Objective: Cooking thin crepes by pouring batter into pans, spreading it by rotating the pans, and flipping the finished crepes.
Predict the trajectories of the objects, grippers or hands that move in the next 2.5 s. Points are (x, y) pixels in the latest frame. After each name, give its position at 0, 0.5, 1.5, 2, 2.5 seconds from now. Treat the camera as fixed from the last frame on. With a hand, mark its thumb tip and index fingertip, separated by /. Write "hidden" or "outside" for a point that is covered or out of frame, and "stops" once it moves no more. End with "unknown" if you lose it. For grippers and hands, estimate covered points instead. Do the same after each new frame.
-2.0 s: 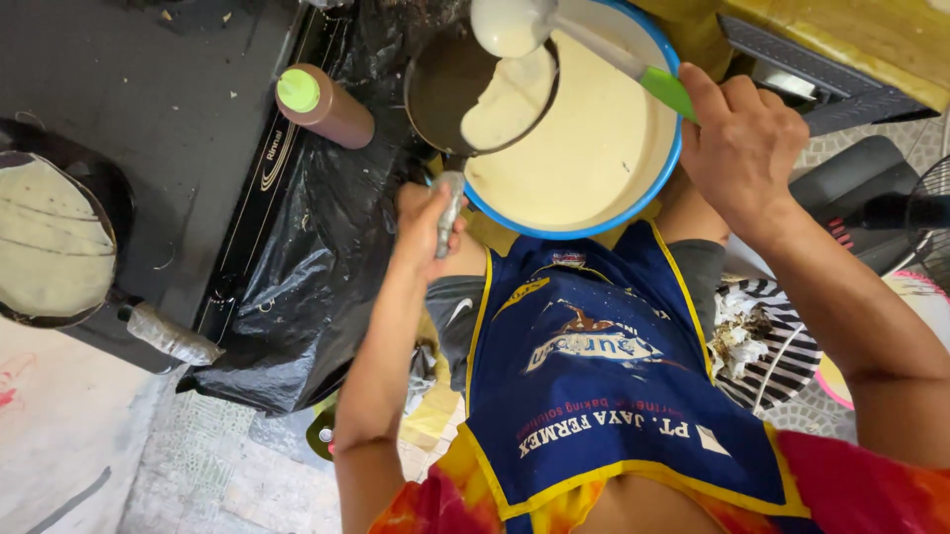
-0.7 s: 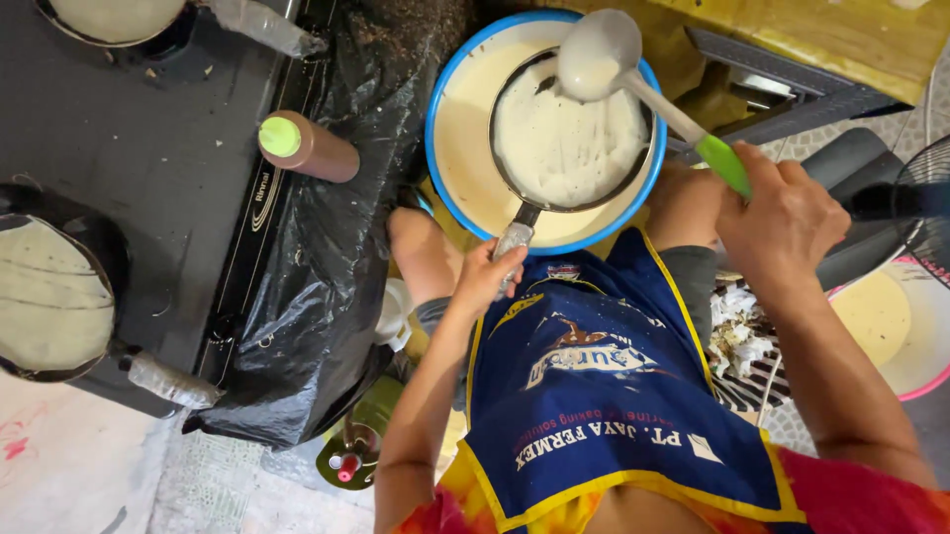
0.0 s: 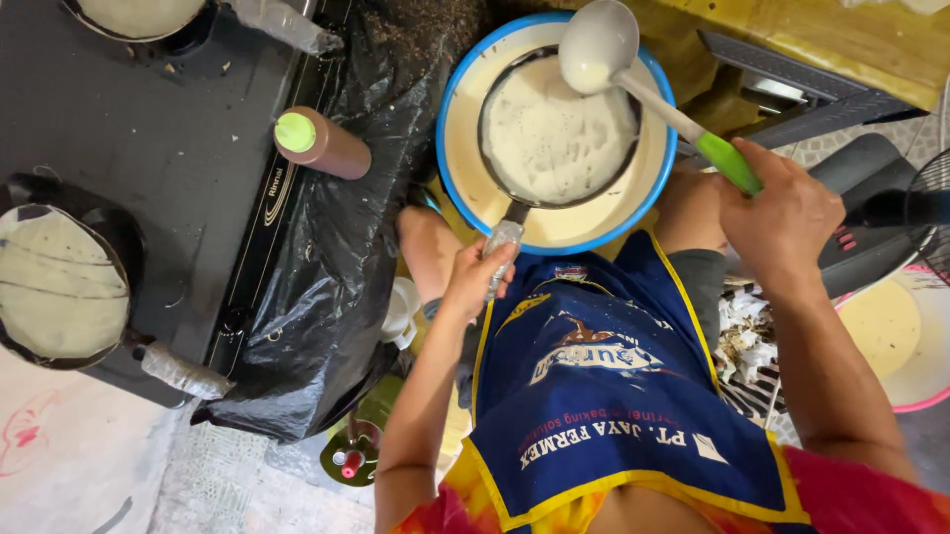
ladle with green handle: (653, 101) (634, 191) (637, 240) stops
left hand: (514, 247)/(514, 250) (463, 254)/(450, 226) (464, 270)/(445, 249) (455, 267)/(432, 244) (457, 267)/(433, 244)
right hand: (723, 177)/(745, 135) (679, 215)/(695, 202) (646, 109)/(644, 94) (594, 156)/(598, 154) (582, 132)/(587, 122)

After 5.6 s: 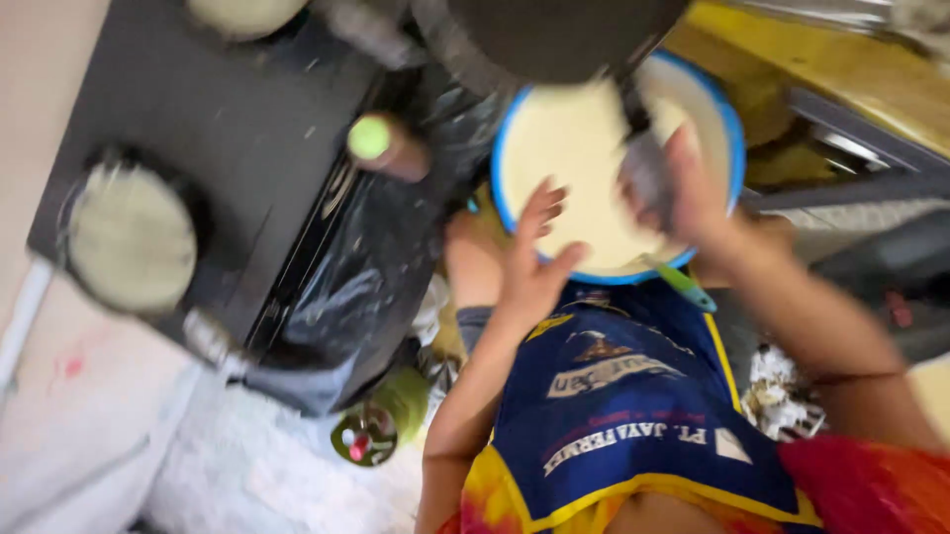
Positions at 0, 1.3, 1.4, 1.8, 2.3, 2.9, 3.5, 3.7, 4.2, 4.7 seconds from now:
small black frying pan with wrapped handle: (549, 22) (624, 204) (623, 200) (439, 177) (398, 201) (557, 183) (557, 155) (518, 146) (544, 125) (629, 187)
ladle with green handle: (675, 279) (675, 279) (675, 279) (675, 279) (695, 245) (725, 194) (634, 186) (629, 150) (619, 185) (661, 180)
chocolate sauce squeeze bottle with green cap: (389, 148) (694, 255) (722, 220) (602, 168) (490, 168) (375, 168) stops
left hand: (555, 254)/(532, 215) (578, 310)/(570, 326) (577, 309)/(568, 326) (475, 316)/(479, 335) (462, 352)/(461, 372) (514, 287)/(487, 302) (512, 246)/(510, 270) (491, 242)/(495, 268) (551, 255)/(558, 271) (577, 277)/(568, 293)
right hand: (654, 149)/(630, 165) (680, 275)/(710, 227) (696, 265)/(725, 218) (559, 185)/(599, 120) (537, 246)/(539, 205) (791, 223)/(789, 221) (739, 238)/(723, 205) (734, 215)/(711, 178) (740, 256)/(713, 224) (736, 250)/(745, 213)

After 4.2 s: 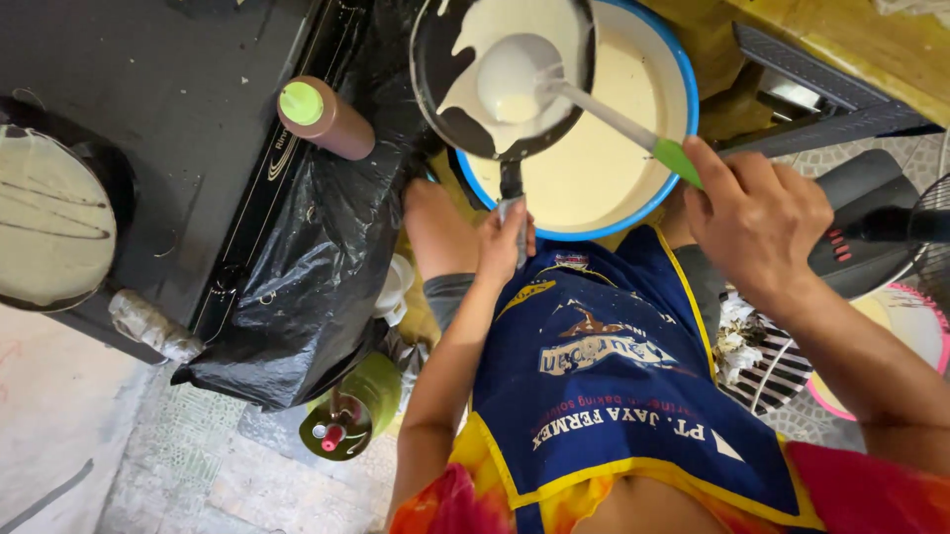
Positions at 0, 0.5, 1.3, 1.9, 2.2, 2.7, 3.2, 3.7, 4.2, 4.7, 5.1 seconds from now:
small black frying pan with wrapped handle: (502, 67) (598, 124) (551, 121) (573, 128) (565, 127) (531, 103) (501, 94) outside outside outside outside
ladle with green handle: (586, 107) (626, 112) (677, 141) (631, 205) (615, 219) (640, 227) stops
left hand: (519, 205)/(527, 222) (548, 222)/(539, 241) (491, 236)/(466, 239) (487, 235)/(471, 225) (488, 237)/(471, 221) (490, 222)/(478, 225) (498, 215)/(481, 222) outside outside (450, 164)/(501, 169) (479, 179)/(500, 179)
right hand: (709, 174)/(682, 141) (701, 180)/(708, 141) (733, 191)/(740, 165) (655, 226)/(646, 218) (630, 230)/(629, 223) (532, 75)/(552, 76) outside outside (814, 97)/(769, 80) outside outside

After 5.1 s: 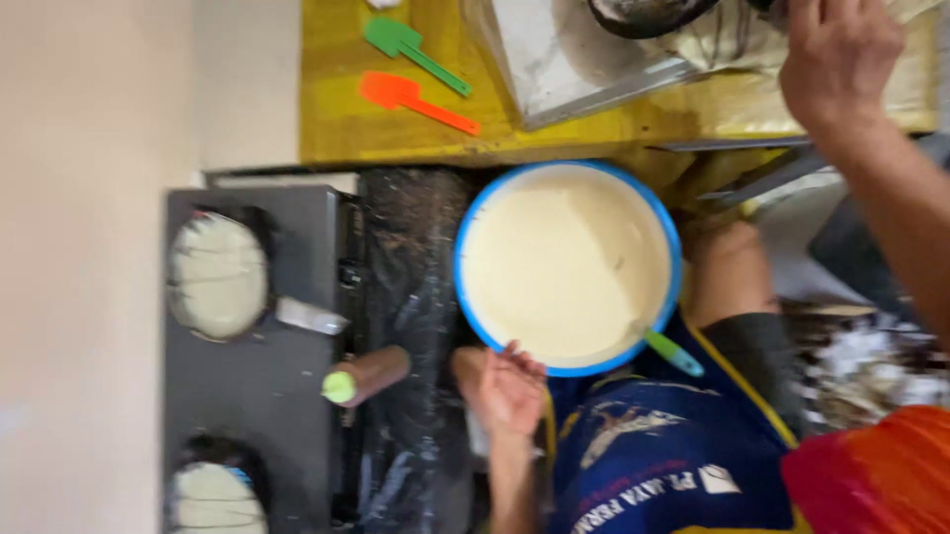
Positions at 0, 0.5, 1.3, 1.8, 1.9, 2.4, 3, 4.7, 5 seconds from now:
small black frying pan with wrapped handle: (650, 12) outside (279, 420) (316, 448) (373, 390) (493, 352) (316, 411) hidden hidden
chocolate sauce squeeze bottle with green cap: (368, 375) (368, 375) (396, 339) (415, 315) (485, 302) (628, 346) (461, 287) (365, 289) (365, 289)
thin crepe with chocolate stripes: (727, 37) (727, 37) (727, 37) hidden hidden hidden hidden (673, 10) outside
left hand: (490, 362)/(510, 351) (518, 336)/(539, 330) (442, 480)/(439, 463) (442, 504)/(448, 506) (469, 467)/(478, 484) (559, 404)/(559, 426) (428, 458)/(445, 467) outside outside
right hand: (814, 36)/outside (801, 30)/outside (427, 363)/(439, 347) (412, 331)/(414, 304) (447, 320)/(461, 284) (577, 358)/(602, 295) (442, 307)/(447, 259) outside unknown

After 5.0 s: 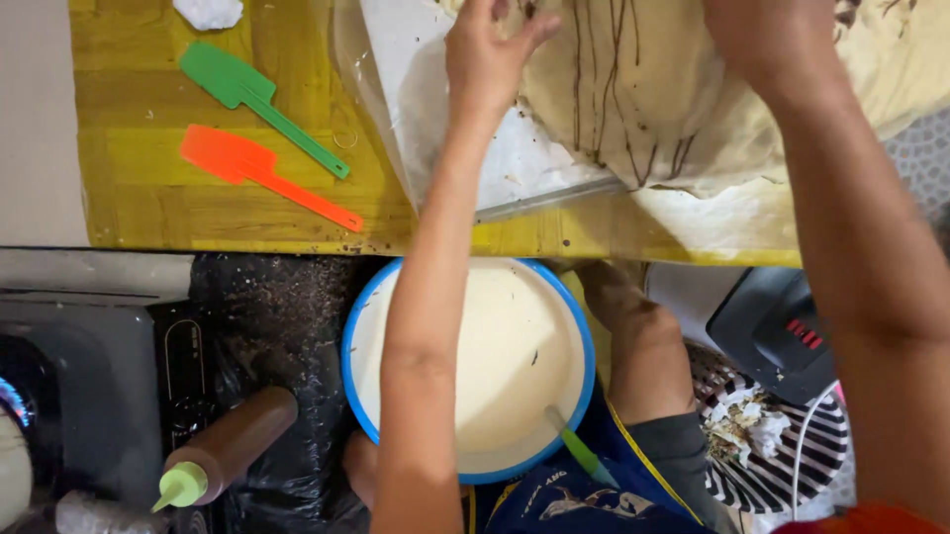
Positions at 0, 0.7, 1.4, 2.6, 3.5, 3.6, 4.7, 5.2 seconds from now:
small black frying pan with wrapped handle: hidden outside outside outside (429, 526) outside (436, 515) (444, 520)
ladle with green handle: (579, 448) (579, 448) (544, 420) (439, 498) (473, 451) (488, 436) (514, 478) (535, 463)
left hand: (553, 18)/outside outside/(363, 527) outside outside (424, 515)/(437, 522) (431, 522)/(436, 533) outside outside

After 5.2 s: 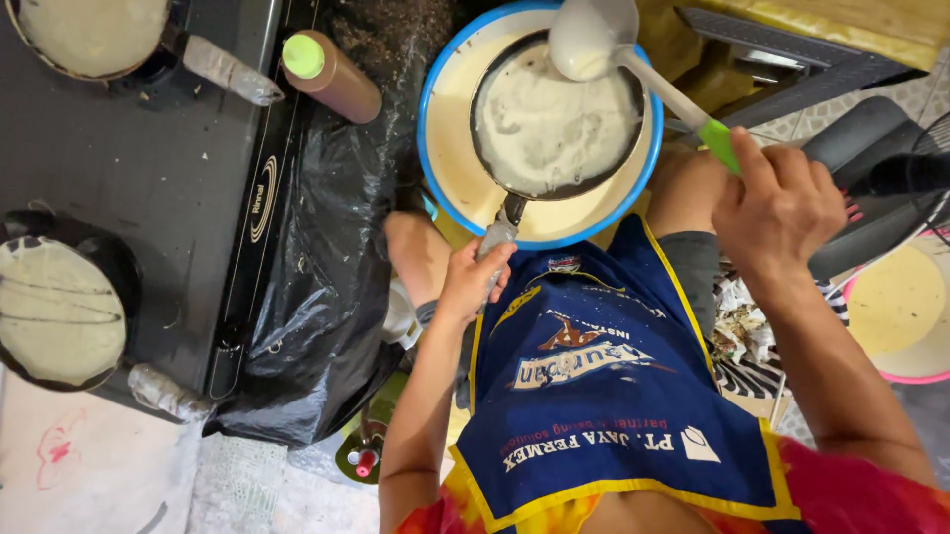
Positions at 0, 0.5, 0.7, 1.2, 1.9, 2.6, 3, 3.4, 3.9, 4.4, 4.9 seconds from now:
small black frying pan with wrapped handle: (558, 116) (558, 125) (585, 125) (561, 127) (457, 121) (453, 141) (462, 145) (463, 123) (498, 71) (536, 84) (377, 124)
ladle with green handle: (653, 86) (625, 98) (605, 93) (618, 91) (657, 116) (609, 208) (610, 229) (618, 223) (839, 269) (784, 345) (739, 195)
left hand: (509, 247)/(508, 252) (505, 253)/(496, 258) (524, 257)/(519, 259) (513, 250)/(511, 256) (456, 263)/(444, 278) (454, 267)/(447, 278) (461, 266)/(456, 281) (460, 258)/(456, 267) (467, 229)/(465, 240) (493, 238)/(488, 248) (408, 301)/(420, 287)
right hand: (747, 169)/(735, 126) (711, 173)/(714, 135) (694, 164)/(696, 130) (708, 169)/(711, 133) (738, 203)/(728, 171) (698, 250)/(673, 235) (690, 270)/(671, 260) (686, 274)/(679, 251) (818, 352)/(833, 347) (756, 397)/(762, 400) (776, 296)/(746, 285)

